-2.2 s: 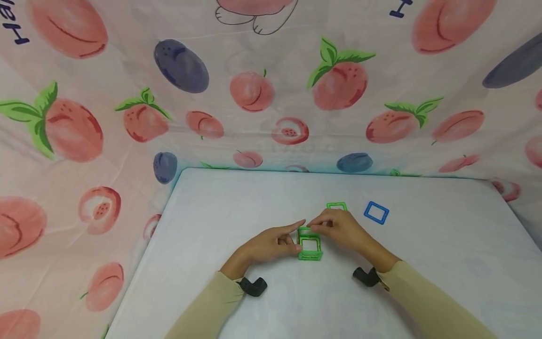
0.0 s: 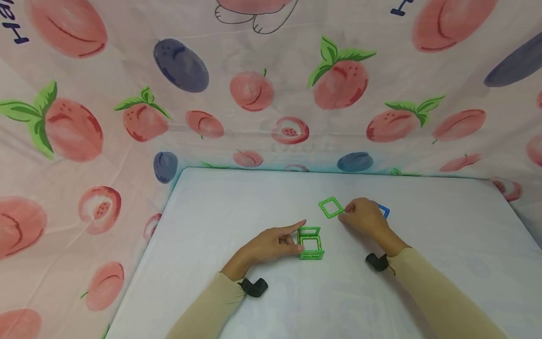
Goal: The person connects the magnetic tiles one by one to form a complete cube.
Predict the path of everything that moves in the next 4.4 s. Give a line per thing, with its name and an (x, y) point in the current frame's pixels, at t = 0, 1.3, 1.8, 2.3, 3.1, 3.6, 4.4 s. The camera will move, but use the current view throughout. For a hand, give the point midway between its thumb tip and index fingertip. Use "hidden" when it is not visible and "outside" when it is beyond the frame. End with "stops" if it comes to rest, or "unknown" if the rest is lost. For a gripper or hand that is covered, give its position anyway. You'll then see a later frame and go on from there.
green square magnetic tile: (331, 208) (332, 210) (334, 211) (328, 215) (334, 217) (331, 225) (327, 236)
right hand: (343, 215) (341, 216) (343, 220) (338, 221) (339, 217) (338, 227) (335, 242)

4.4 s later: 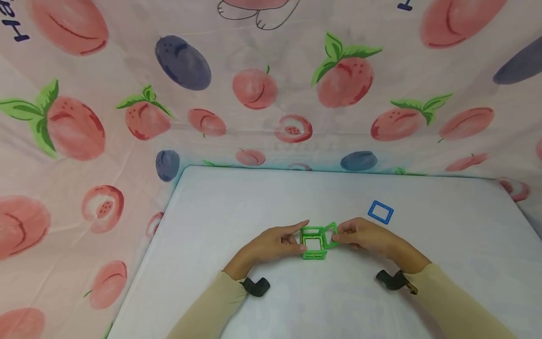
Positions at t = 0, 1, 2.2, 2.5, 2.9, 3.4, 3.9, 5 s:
right hand: (338, 241) (333, 245) (327, 244) (326, 245) (325, 236) (322, 243) (327, 250) (327, 247)

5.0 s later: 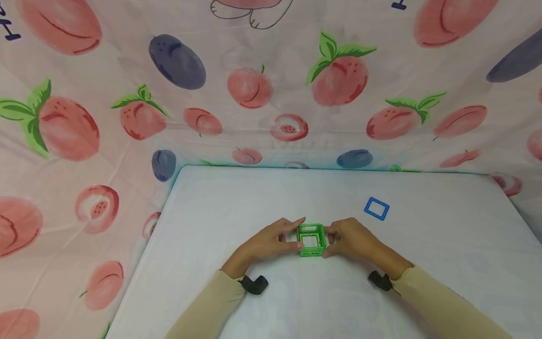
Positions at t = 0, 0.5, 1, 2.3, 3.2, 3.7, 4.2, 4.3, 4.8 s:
green square magnetic tile: (323, 238) (322, 239) (321, 239) (323, 239) (324, 239) (326, 240) (326, 246) (326, 247) (324, 255)
right hand: (323, 246) (318, 236) (317, 241) (322, 245) (322, 253) (329, 245) (324, 241) (322, 239) (317, 250)

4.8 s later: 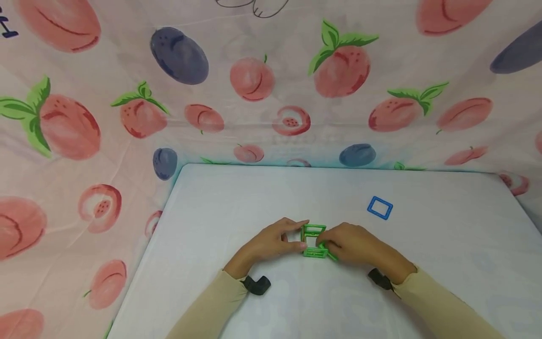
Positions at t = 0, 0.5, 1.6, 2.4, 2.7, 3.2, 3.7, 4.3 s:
blue square magnetic tile: (380, 208) (380, 208) (380, 208) (380, 209) (378, 212) (371, 217) (365, 222) (354, 225)
right hand: (322, 245) (331, 243) (324, 238) (381, 212) (380, 214) (378, 220) (372, 225) (358, 227)

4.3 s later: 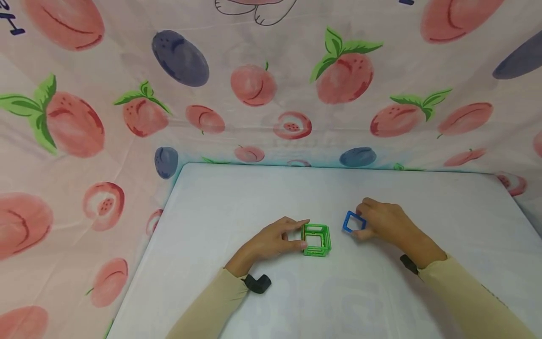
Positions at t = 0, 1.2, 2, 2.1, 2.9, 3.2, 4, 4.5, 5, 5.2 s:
blue square magnetic tile: (354, 223) (323, 231) (317, 238) stops
right hand: (358, 225) (326, 234) (321, 235) (322, 235) (321, 250) (321, 248) (319, 249) (320, 246) (320, 239) (322, 238)

